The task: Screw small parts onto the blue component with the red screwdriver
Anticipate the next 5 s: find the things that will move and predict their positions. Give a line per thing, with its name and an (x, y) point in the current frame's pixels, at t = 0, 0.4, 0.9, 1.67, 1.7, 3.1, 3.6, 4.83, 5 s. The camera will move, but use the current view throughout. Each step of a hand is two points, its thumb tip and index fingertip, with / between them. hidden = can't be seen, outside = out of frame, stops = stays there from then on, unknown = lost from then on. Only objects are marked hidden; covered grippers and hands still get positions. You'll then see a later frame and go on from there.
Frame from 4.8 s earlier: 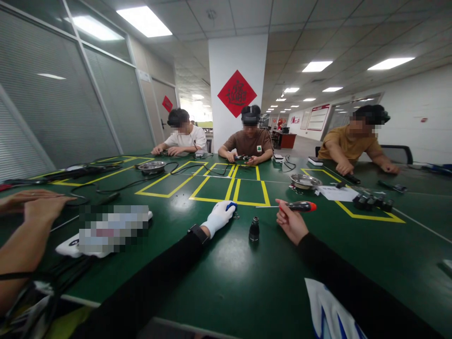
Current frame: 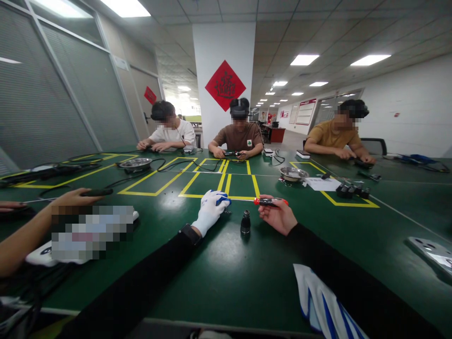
red and black screwdriver: (264, 202) (259, 217) (261, 206) (261, 206) (261, 206) (261, 206) (261, 206) (273, 217) (267, 219)
left hand: (227, 200)/(228, 202) (226, 198)/(230, 197) (237, 213)/(241, 218) (246, 225)/(243, 228) (246, 226)/(244, 228) (252, 231)/(249, 215) (253, 233)/(246, 220) (238, 207)/(239, 193) (251, 226)/(243, 197)
right hand: (271, 201)/(261, 197) (262, 220)/(253, 215) (258, 210)/(254, 206) (254, 227)/(245, 226) (254, 227)/(245, 228) (247, 224)/(247, 224) (246, 224)/(250, 226) (267, 200)/(263, 198) (262, 210)/(259, 204)

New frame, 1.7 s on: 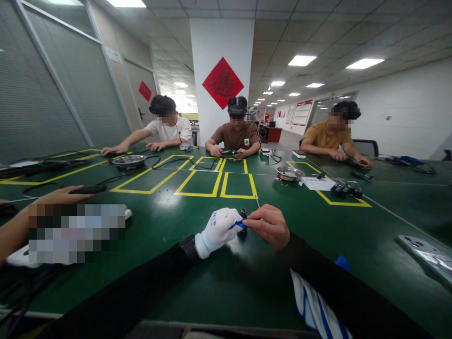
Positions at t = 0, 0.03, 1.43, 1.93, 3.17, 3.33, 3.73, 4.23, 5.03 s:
red and black screwdriver: (258, 205) (258, 205) (258, 205) (258, 205) (270, 216) (263, 217) (267, 213) (270, 207) (263, 203)
left hand: (243, 224)/(240, 226) (243, 225)/(240, 227) (248, 230)/(246, 214) (249, 232)/(243, 219) (235, 206)/(236, 191) (247, 225)/(240, 196) (249, 223)/(253, 212) stops
right hand: (251, 225)/(242, 225) (251, 225)/(242, 226) (243, 223)/(244, 223) (243, 223)/(246, 224) (264, 199)/(260, 196) (258, 208)/(256, 203) (261, 207)/(264, 197) (267, 190)/(262, 189) (266, 197)/(265, 190)

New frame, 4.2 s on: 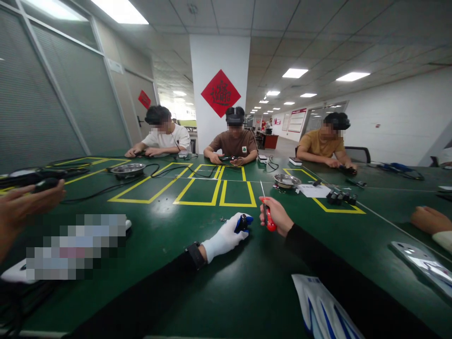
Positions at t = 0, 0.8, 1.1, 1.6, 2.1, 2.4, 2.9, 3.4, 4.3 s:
red and black screwdriver: (268, 215) (262, 212) (270, 217) (269, 205) (283, 202) (275, 211) (275, 211) (270, 203) (272, 203)
left hand: (248, 232)/(252, 219) (251, 232)/(251, 220) (250, 233)/(251, 219) (251, 236)/(250, 209) (250, 234)/(252, 215) (249, 234)/(251, 215) (250, 234)/(252, 217) (250, 232)/(253, 223) (250, 231)/(252, 219)
right hand: (265, 198)/(260, 197) (264, 205)/(263, 198) (270, 198)/(267, 203) (267, 201)/(262, 199) (276, 206)/(271, 203) (264, 217)/(261, 212) (262, 217)/(258, 214) (263, 212)/(258, 207) (261, 211)/(264, 209)

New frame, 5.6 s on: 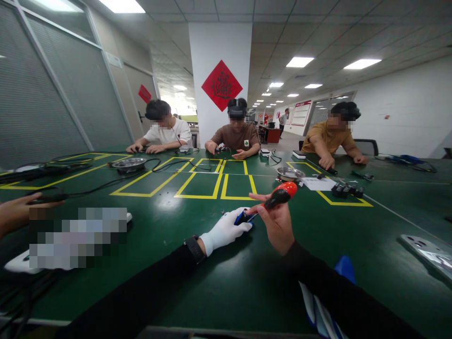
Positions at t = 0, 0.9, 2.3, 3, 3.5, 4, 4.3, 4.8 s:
red and black screwdriver: (275, 200) (275, 200) (281, 203) (278, 199) (280, 199) (280, 199) (280, 198) (270, 191)

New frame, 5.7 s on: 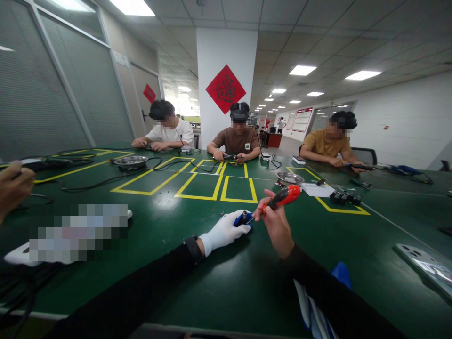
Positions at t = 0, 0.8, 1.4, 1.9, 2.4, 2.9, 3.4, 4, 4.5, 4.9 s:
red and black screwdriver: (278, 201) (281, 203) (278, 203) (282, 206) (285, 208) (283, 201) (275, 202) (274, 203) (278, 202) (279, 201)
right hand: (266, 206)/(265, 197) (263, 206)/(265, 200) (262, 208)/(260, 203) (261, 207)/(262, 213) (262, 207)/(262, 213) (263, 203)/(262, 202) (260, 208)/(260, 203) (259, 211)/(254, 212) (260, 210)/(257, 207) (261, 206)/(260, 202)

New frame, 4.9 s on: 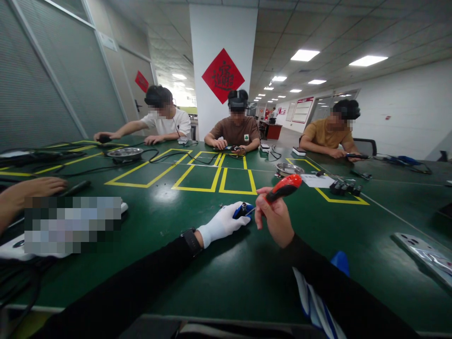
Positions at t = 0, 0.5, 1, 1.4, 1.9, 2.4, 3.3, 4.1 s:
red and black screwdriver: (280, 191) (279, 195) (280, 194) (273, 185) (275, 196) (273, 197) (294, 192) (281, 199)
left hand: (250, 219)/(251, 215) (250, 222)/(251, 213) (250, 219)/(250, 215) (251, 220)/(249, 215) (250, 220)/(250, 213) (251, 221)/(250, 216) (250, 218)/(250, 203) (248, 222)/(247, 192)
right hand: (261, 197)/(259, 193) (261, 202)/(257, 199) (263, 200)/(259, 197) (261, 198)/(260, 189) (255, 203)/(260, 201) (254, 205)/(257, 199) (273, 196)/(273, 194) (270, 192)/(270, 193)

